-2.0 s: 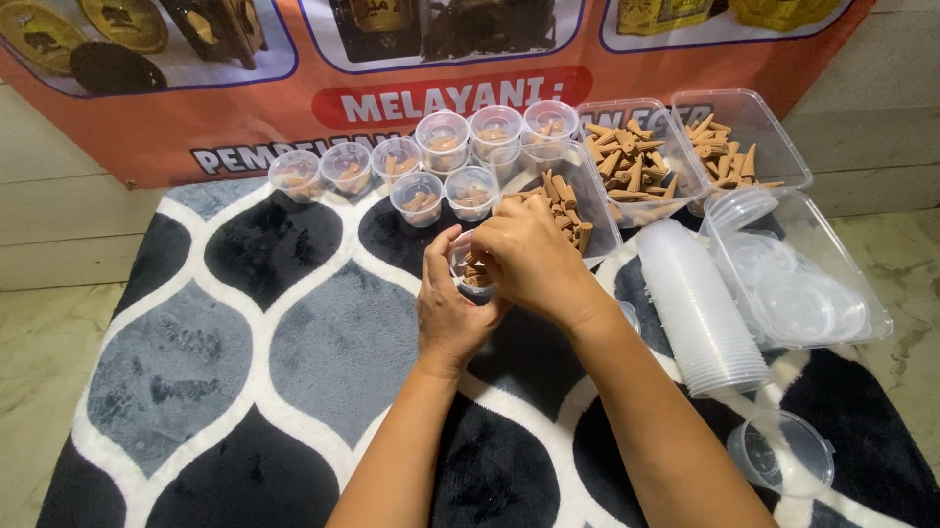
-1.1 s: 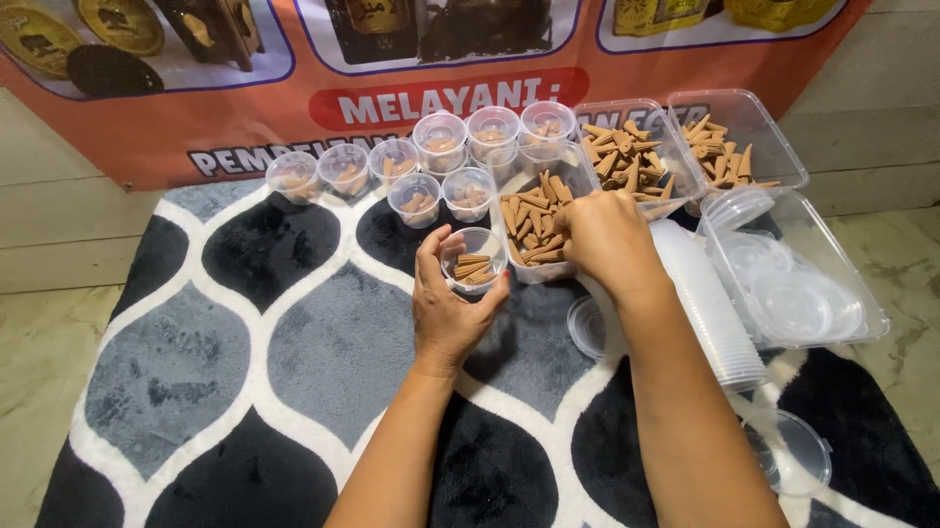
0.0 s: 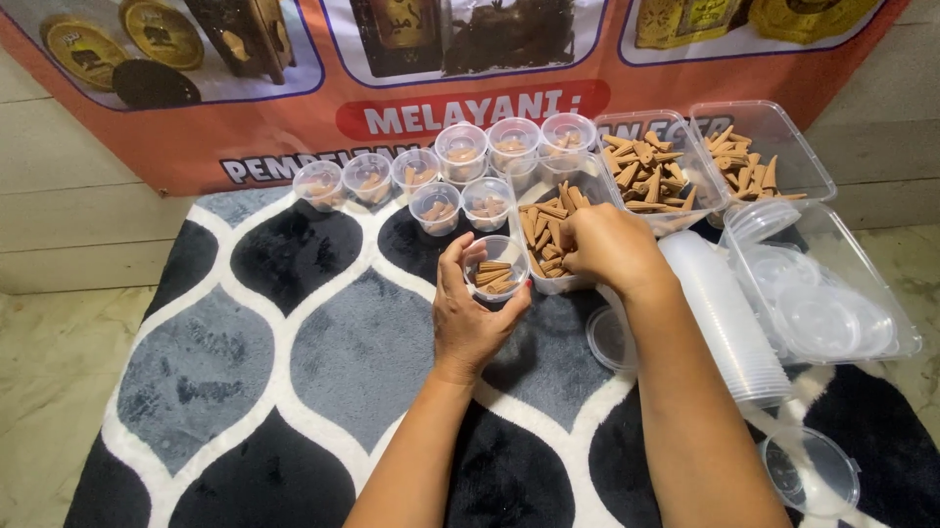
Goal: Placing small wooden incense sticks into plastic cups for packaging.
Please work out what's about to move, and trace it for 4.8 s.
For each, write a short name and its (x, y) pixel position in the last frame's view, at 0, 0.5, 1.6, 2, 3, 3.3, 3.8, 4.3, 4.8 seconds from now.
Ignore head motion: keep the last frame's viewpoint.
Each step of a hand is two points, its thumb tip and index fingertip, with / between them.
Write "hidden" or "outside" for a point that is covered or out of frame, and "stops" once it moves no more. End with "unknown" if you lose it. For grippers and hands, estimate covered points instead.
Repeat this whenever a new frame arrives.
round clear plastic lid: (611, 339) (611, 339) (602, 340) (603, 345) (475, 278) (492, 276) (500, 292) (506, 284) (504, 285)
brown incense cone: (564, 243) (492, 270) hidden hidden hidden hidden hidden hidden hidden
left hand: (526, 290)/(469, 235) (529, 293)/(468, 235) (519, 286)/(457, 235) (517, 286)/(454, 236) (500, 282)/(460, 237) (499, 299)/(477, 225) (481, 261)/(488, 238) (463, 269)/(482, 232) (484, 264)/(478, 235)
right hand: (571, 260)/(570, 262) (506, 278)/(507, 275) (614, 368)/(618, 333) (630, 346)/(645, 344) (508, 293)/(490, 283) (510, 291)/(500, 284) (531, 264)/(539, 241) (524, 268)/(532, 258) (516, 273)/(523, 255)

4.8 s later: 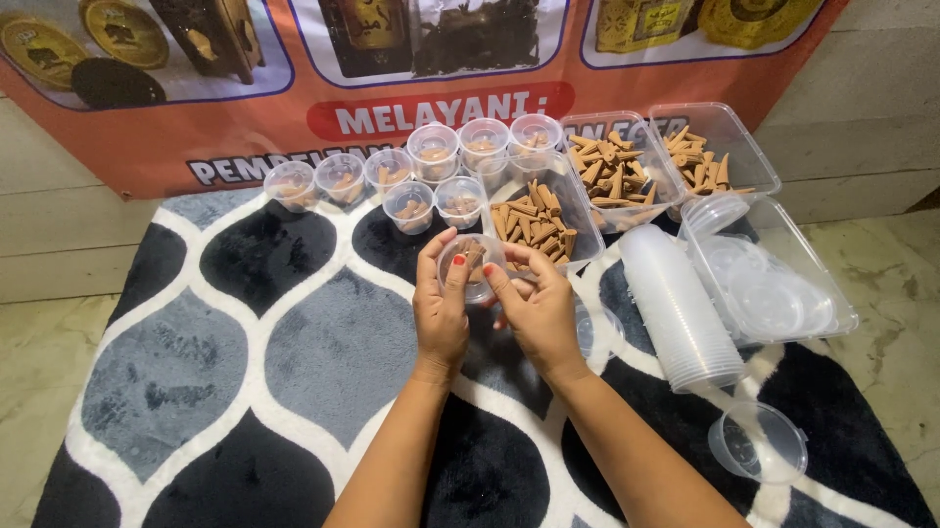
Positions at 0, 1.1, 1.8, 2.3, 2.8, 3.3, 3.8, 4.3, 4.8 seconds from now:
small clear plastic cup with incense cones: (472, 271) (478, 274) (499, 266) (495, 264) (495, 264) (499, 260) (498, 266) (504, 272) (505, 274)
round clear plastic lid: (472, 267) (478, 270) (499, 260) (495, 258) (495, 260) (499, 255) (498, 262) (504, 267) (505, 270)
left hand: (458, 259)/(451, 231) (472, 262)/(464, 236) (497, 279)/(465, 258) (493, 280)/(459, 244) (474, 266)/(470, 240) (498, 274)/(471, 239) (496, 284)/(465, 253) (490, 274)/(483, 241) (491, 279)/(475, 251)
right hand: (489, 267)/(496, 250) (484, 265)/(488, 245) (514, 245)/(516, 258) (510, 252)/(511, 241) (517, 248)/(509, 233) (523, 246)/(519, 233) (521, 248)/(519, 237) (527, 248)/(524, 254) (517, 252)/(520, 243)

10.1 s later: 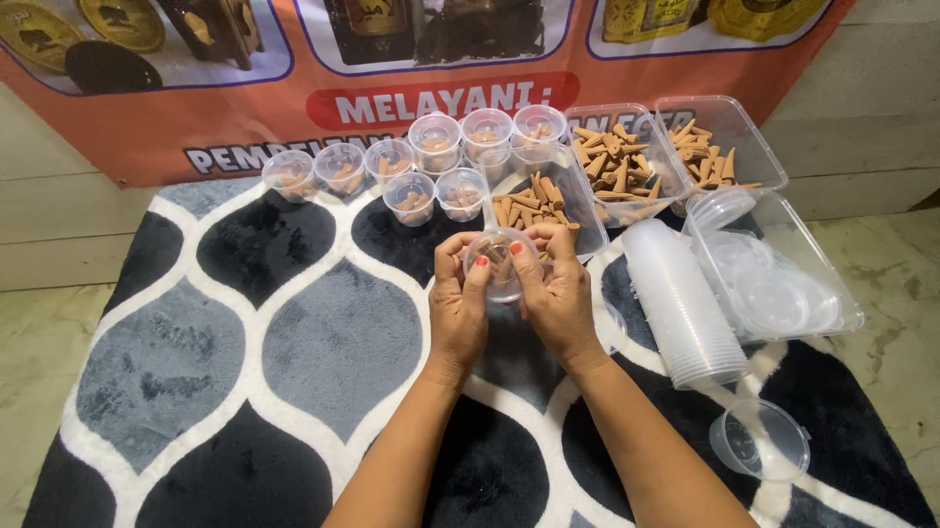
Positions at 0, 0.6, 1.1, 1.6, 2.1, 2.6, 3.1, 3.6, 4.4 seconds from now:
left hand: (482, 261)/(478, 240) (495, 268)/(467, 240) (483, 261)/(480, 237) (489, 267)/(483, 240) (496, 275)/(469, 248) (490, 267)/(472, 244) stops

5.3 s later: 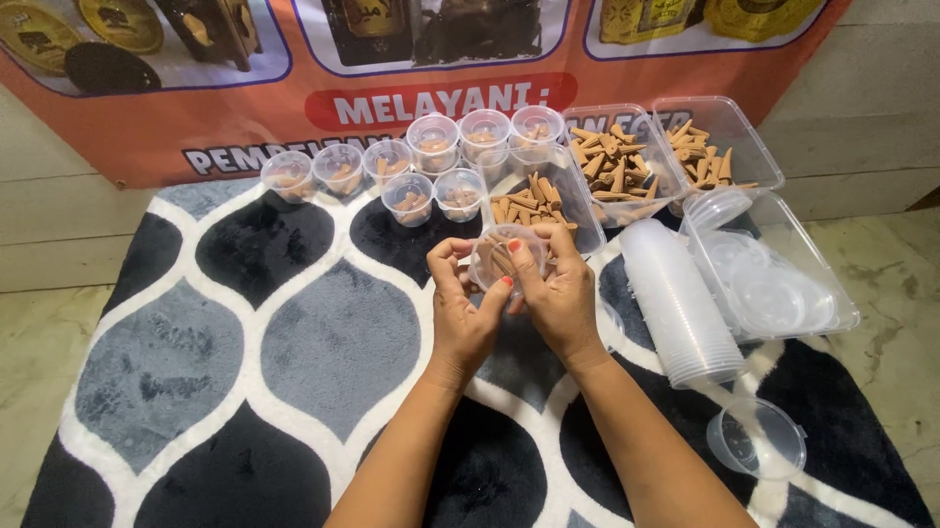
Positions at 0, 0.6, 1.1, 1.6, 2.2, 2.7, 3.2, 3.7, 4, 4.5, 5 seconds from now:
left hand: (506, 282)/(469, 248) (489, 263)/(484, 240) (506, 280)/(474, 245) (484, 264)/(484, 242) (508, 272)/(480, 232) (493, 269)/(475, 244) (488, 262)/(486, 238) (503, 274)/(478, 245) (508, 279)/(477, 244) (492, 266)/(487, 244) (479, 255)/(483, 239)
right hand: (515, 242)/(518, 233) (514, 240)/(514, 233) (531, 236)/(529, 236) (515, 243)/(517, 236) (528, 238)/(524, 230) (513, 243)/(523, 234) (515, 244)/(516, 239) (525, 242)/(525, 240) (527, 240)/(526, 240) (514, 244)/(521, 239) (498, 252)/(499, 234)

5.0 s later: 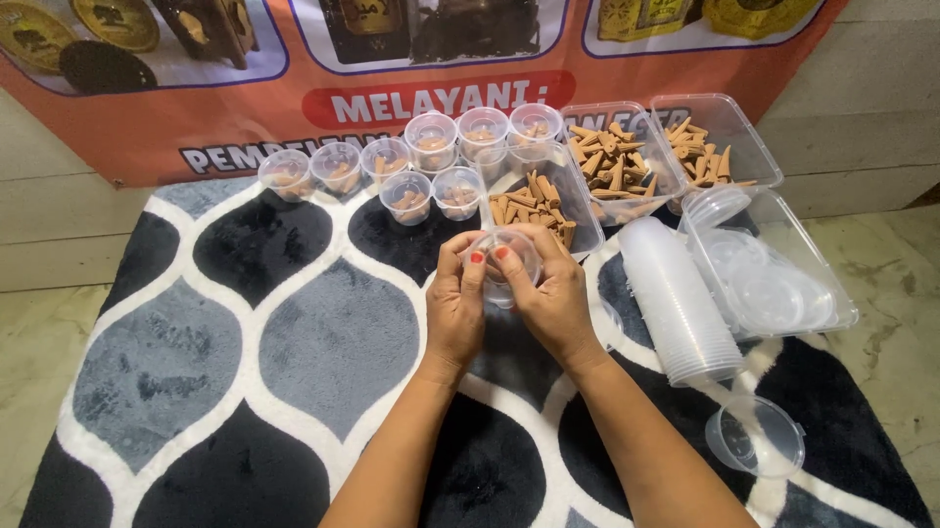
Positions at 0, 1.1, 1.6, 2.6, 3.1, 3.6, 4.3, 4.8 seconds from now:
small clear plastic cup with incense cones: (502, 268) (494, 268) (501, 258) (505, 264) (515, 259) (403, 243) (442, 188) (456, 178)
round clear plastic lid: (502, 263) (494, 262) (501, 254) (505, 258) (515, 254) (403, 233) (443, 179) (456, 167)
left hand: (478, 254)/(482, 237) (473, 260)/(475, 240) (488, 266)/(466, 245) (481, 260)/(478, 240) (532, 304)/(484, 225) (434, 256)/(374, 230) (473, 209)/(410, 194) (475, 203)/(427, 183)
right hand: (497, 250)/(498, 232) (501, 252)/(514, 238) (512, 247)/(525, 240) (515, 245)/(520, 238) (542, 234)/(529, 243) (524, 240)/(515, 251) (510, 278)/(520, 264) (510, 258)/(519, 263)

